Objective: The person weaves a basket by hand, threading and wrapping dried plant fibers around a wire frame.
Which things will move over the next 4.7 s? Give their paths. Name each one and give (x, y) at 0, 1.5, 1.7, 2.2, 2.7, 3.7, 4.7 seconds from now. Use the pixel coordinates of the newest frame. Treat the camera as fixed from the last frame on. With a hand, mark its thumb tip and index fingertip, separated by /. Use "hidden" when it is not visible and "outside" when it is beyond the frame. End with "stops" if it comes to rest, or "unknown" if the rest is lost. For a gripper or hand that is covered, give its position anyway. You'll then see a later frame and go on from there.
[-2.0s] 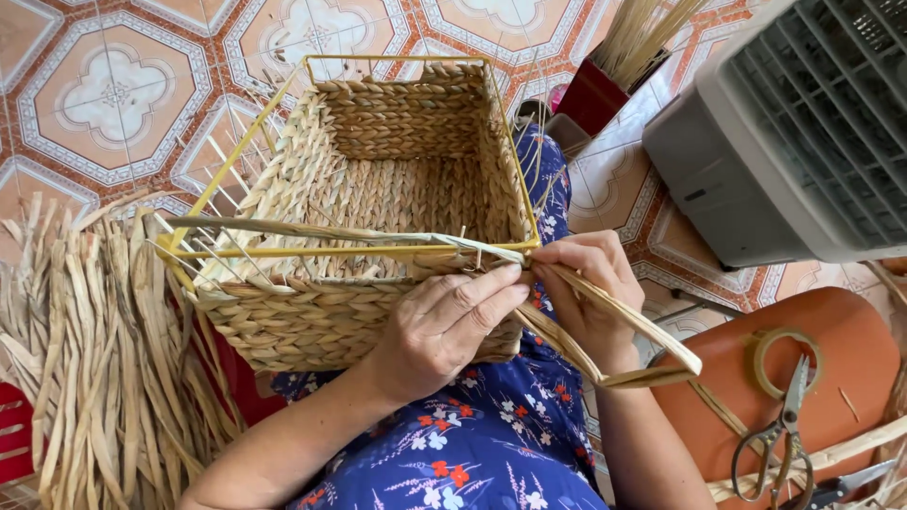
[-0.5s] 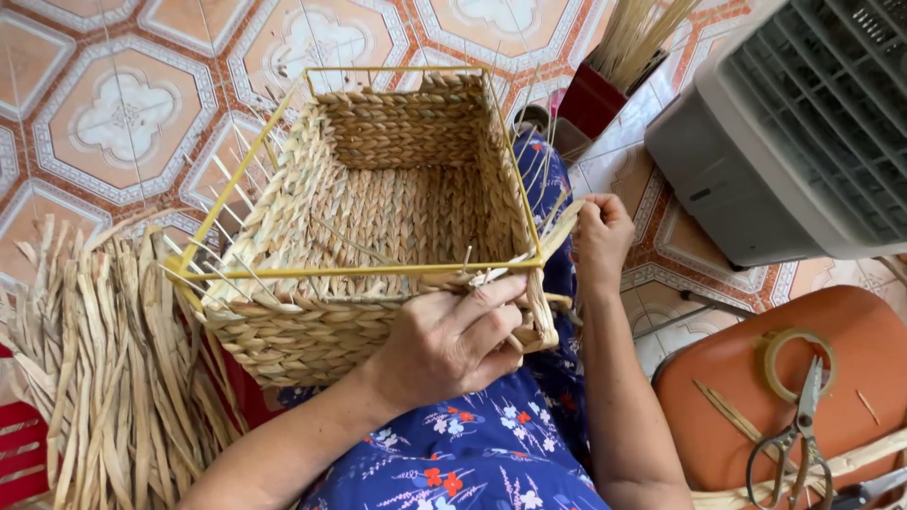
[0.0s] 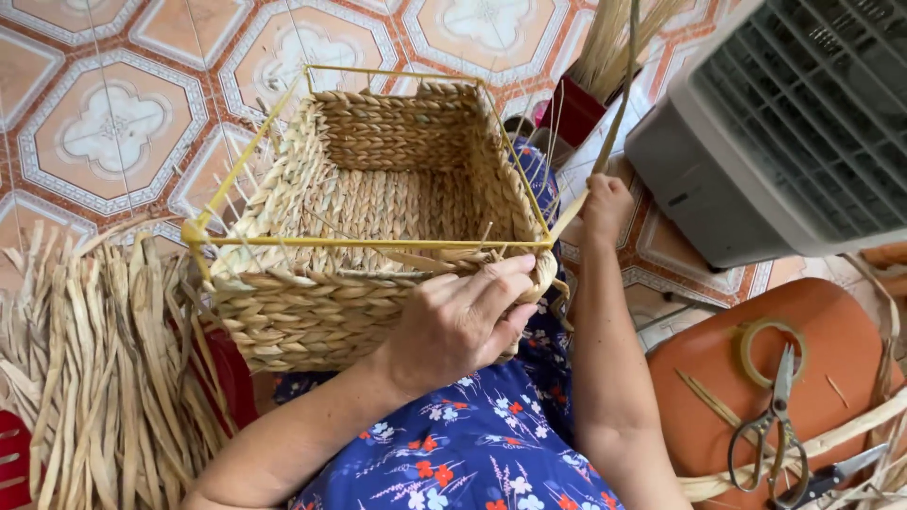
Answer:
woven basket with yellow wire frame: (376, 224) (369, 220) (367, 219) (344, 243) (409, 231) (433, 190) (423, 192)
long dried fiber strand: (602, 159) (635, 298) (698, 344) (536, 355) (254, 375) (345, 281) (352, 309)
short dried fiber strand: (556, 297) (563, 312) (570, 257) (560, 261) (328, 279) (344, 240) hidden
left hand: (529, 309)/(524, 285) (526, 266)/(543, 242) (534, 269)/(548, 248) (511, 226)/(507, 219) (136, 262)/(39, 279) (247, 191)/(235, 167) (281, 187)/(278, 176)
right hand: (594, 175)/(589, 181) (590, 328)/(564, 310) (584, 255)/(575, 245) (577, 237)/(558, 225) (636, 140)/(622, 136) (635, 167)/(630, 154) (316, 219)/(300, 159)

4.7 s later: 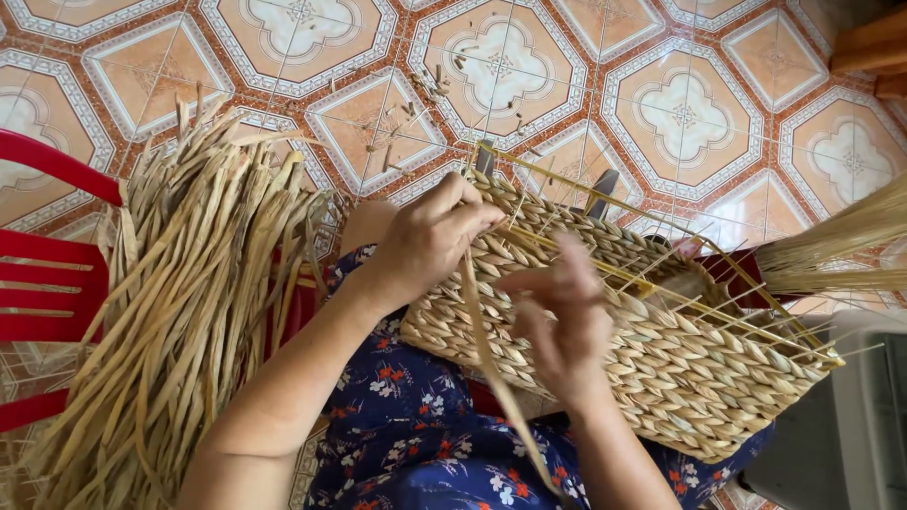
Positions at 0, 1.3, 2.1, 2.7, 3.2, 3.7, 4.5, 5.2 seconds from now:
woven basket with yellow wire frame: (616, 312) (615, 312) (624, 317) (627, 314) (628, 312) (626, 311) (637, 313) (639, 315)
long dried fiber strand: (489, 366) (565, 279) (653, 311) (563, 287) (601, 317) (534, 267) (484, 313) (583, 368)
short dried fiber strand: hidden hidden (518, 291) (533, 314) (476, 317) (507, 329) (562, 350) (596, 274)
left hand: (486, 224)/(493, 216) (494, 261)/(495, 247) (508, 240)/(507, 237) (509, 238)/(515, 238) (521, 226)/(513, 216) (521, 261)/(520, 247) (539, 239)/(535, 234) (550, 253)/(555, 247)
right hand: (532, 291)/(564, 245) (592, 300)/(593, 287) (543, 290)/(564, 254) (593, 319)/(611, 320) (527, 348)/(532, 336) (548, 306)/(551, 291) (534, 302)/(536, 283) (619, 293)/(639, 274)

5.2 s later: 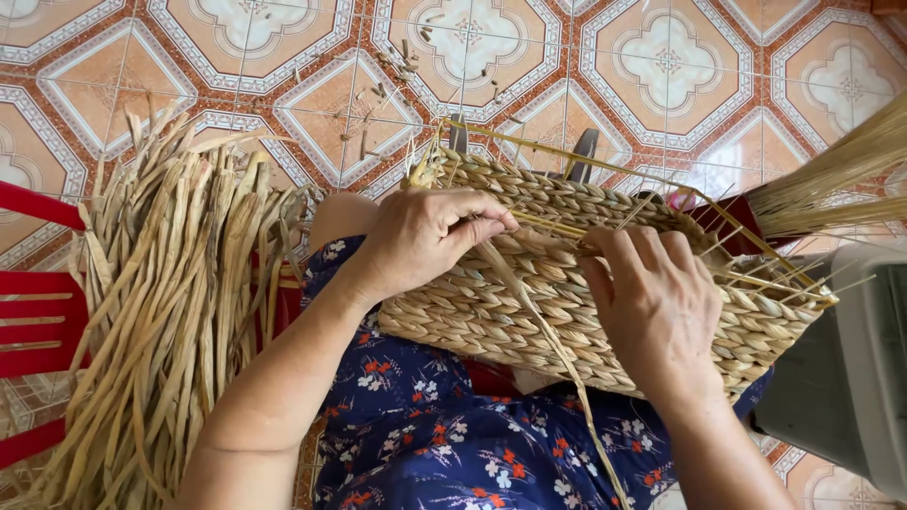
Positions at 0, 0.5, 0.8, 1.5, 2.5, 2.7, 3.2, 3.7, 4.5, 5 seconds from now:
long dried fiber strand: (553, 340) (554, 335) (521, 294) (629, 328) (576, 266) (584, 270) (623, 292) (681, 353) (578, 277) (591, 273)
short dried fiber strand: (553, 244) (546, 254) (546, 266) (501, 305) (500, 293) (501, 286) (501, 277) (609, 221) (586, 261) hidden
left hand: (503, 228)/(509, 221) (465, 206)/(472, 190) (481, 229)/(484, 209) (508, 231)/(506, 218) (527, 253)/(528, 244) (521, 224)/(511, 216) (525, 225)/(520, 216) (529, 237)/(518, 232) (555, 246)/(554, 239) (556, 265)/(559, 242)
right hand: (579, 260)/(596, 238) (585, 299)/(584, 278) (539, 321)/(548, 304) (534, 249)/(533, 240) (603, 289)/(616, 289) (620, 293)/(647, 305) (507, 306)/(520, 291) (561, 279)/(565, 248) (602, 275)/(628, 276) (619, 293)/(628, 278)

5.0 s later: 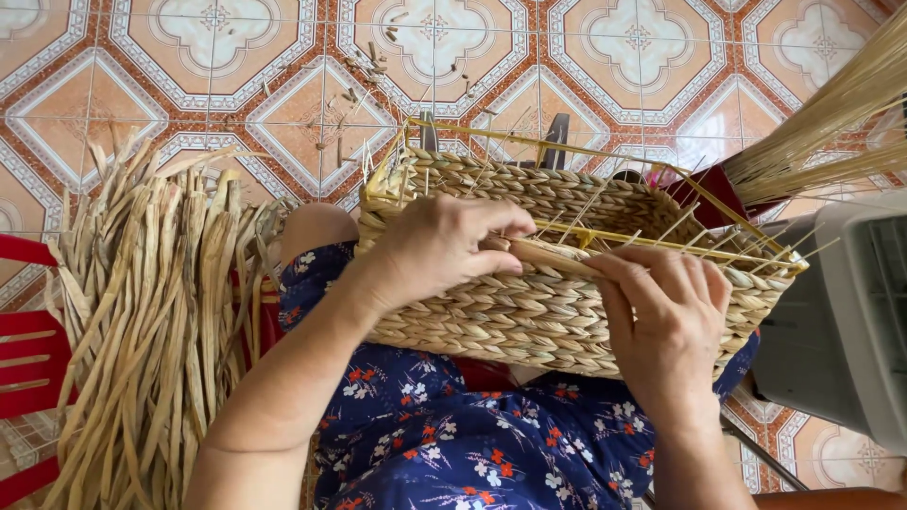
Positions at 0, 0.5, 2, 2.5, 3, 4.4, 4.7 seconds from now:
long dried fiber strand: (560, 261) (724, 255) (596, 287) (595, 340) (595, 320) (598, 312) (598, 312)
short dried fiber strand: hidden hidden (616, 244) (574, 250) (578, 248) hidden hidden
left hand: (526, 257)/(527, 233) (527, 227)/(519, 217) (551, 241)/(541, 238) (553, 229)/(547, 233) (558, 227)/(560, 220) (278, 256)/(247, 263) (278, 256)/(257, 253)
right hand: (590, 279)/(597, 262) (543, 253)/(548, 240) (616, 258)/(615, 220) (579, 261)/(588, 246) (601, 260)/(622, 262) (684, 300)/(675, 302) (676, 294)/(672, 298)

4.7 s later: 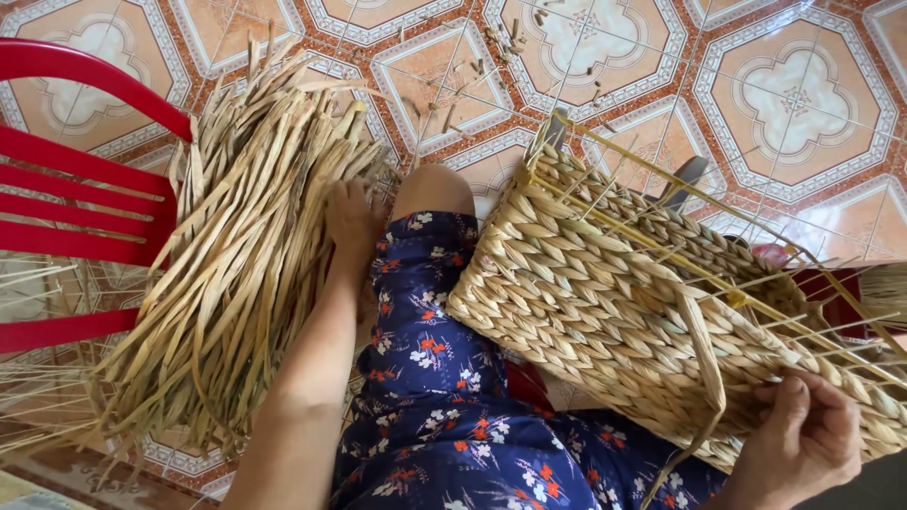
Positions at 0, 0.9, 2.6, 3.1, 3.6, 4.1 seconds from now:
woven basket with yellow wire frame: (673, 305) (675, 305) (704, 307) (709, 308) (713, 305) (713, 293)
long dried fiber strand: (711, 371) (711, 371) (708, 392) (689, 357) (692, 465) (699, 320)
broad pale dried fiber strand: hidden hidden hidden (867, 447) (862, 440) (764, 331)
left hand: (378, 197)/(362, 187) (339, 181)/(328, 187) (689, 298)/(712, 269) (676, 300)/(689, 288) (683, 306)/(692, 301) (708, 278)/(715, 262)

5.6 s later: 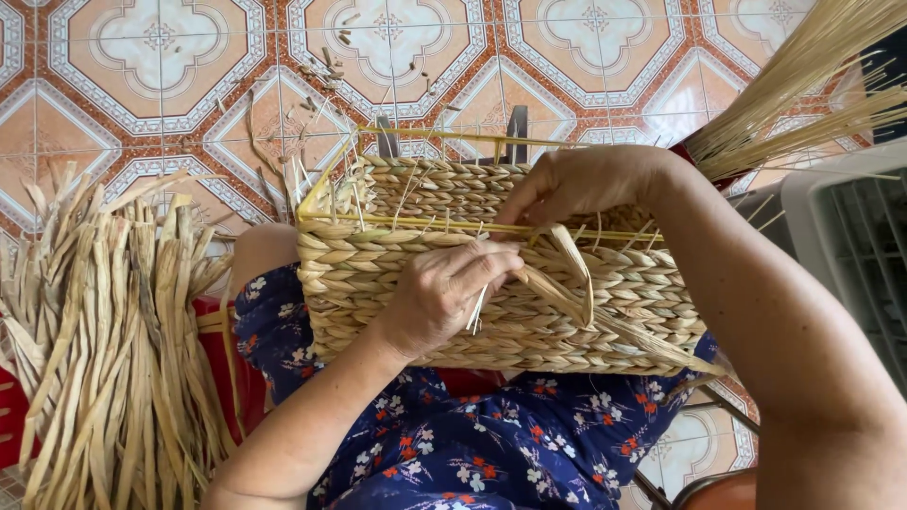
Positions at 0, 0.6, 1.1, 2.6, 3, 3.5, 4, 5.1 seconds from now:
woven basket with yellow wire frame: (510, 258) (518, 259) (510, 273) (509, 277) (512, 273) (497, 271) stops
long dried fiber strand: (572, 258) (533, 245) (523, 204) (510, 229) (500, 224) (548, 260) (599, 298) (565, 368)
broad pale dried fiber strand: (624, 329) (614, 316) (583, 312) (602, 360) (590, 367) (576, 381) (571, 422) (543, 378)
left hand: (504, 271)/(512, 259) (506, 283)/(497, 269) (504, 253)/(487, 256) (510, 236)/(497, 226) (479, 224)/(491, 191) (551, 231)/(554, 230) (542, 295)/(539, 286) outside
right hand: (525, 229)/(495, 229) (516, 136)/(529, 148) (532, 166)/(538, 158) (564, 210)/(545, 209) (596, 211)/(583, 211) (604, 232)/(584, 236) (603, 245)/(580, 227) (544, 350)/(562, 307)

